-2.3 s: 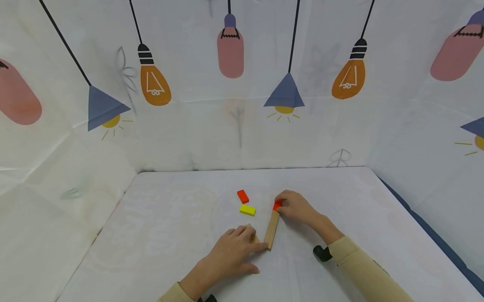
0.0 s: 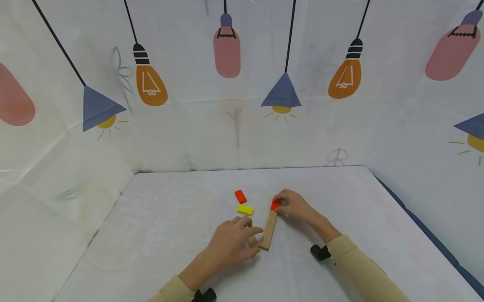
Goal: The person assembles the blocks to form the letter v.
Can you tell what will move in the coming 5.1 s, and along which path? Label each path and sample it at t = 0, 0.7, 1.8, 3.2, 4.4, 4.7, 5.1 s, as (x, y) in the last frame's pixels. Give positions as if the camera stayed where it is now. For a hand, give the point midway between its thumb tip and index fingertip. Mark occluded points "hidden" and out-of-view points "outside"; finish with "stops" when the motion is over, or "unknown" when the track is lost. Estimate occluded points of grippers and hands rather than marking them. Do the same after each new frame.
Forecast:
left hand: (262, 245) (250, 224) (248, 214) (246, 212) (244, 216) (243, 217) (240, 220)

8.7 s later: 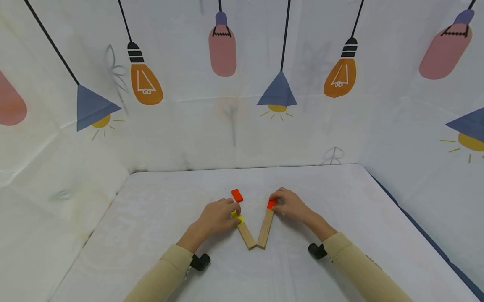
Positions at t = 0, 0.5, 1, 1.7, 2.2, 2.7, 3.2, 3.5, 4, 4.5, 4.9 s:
left hand: (239, 223) (239, 222) (239, 223) (234, 212) (234, 205) (234, 200) (236, 200) (237, 200) (237, 200) (236, 200) (232, 201)

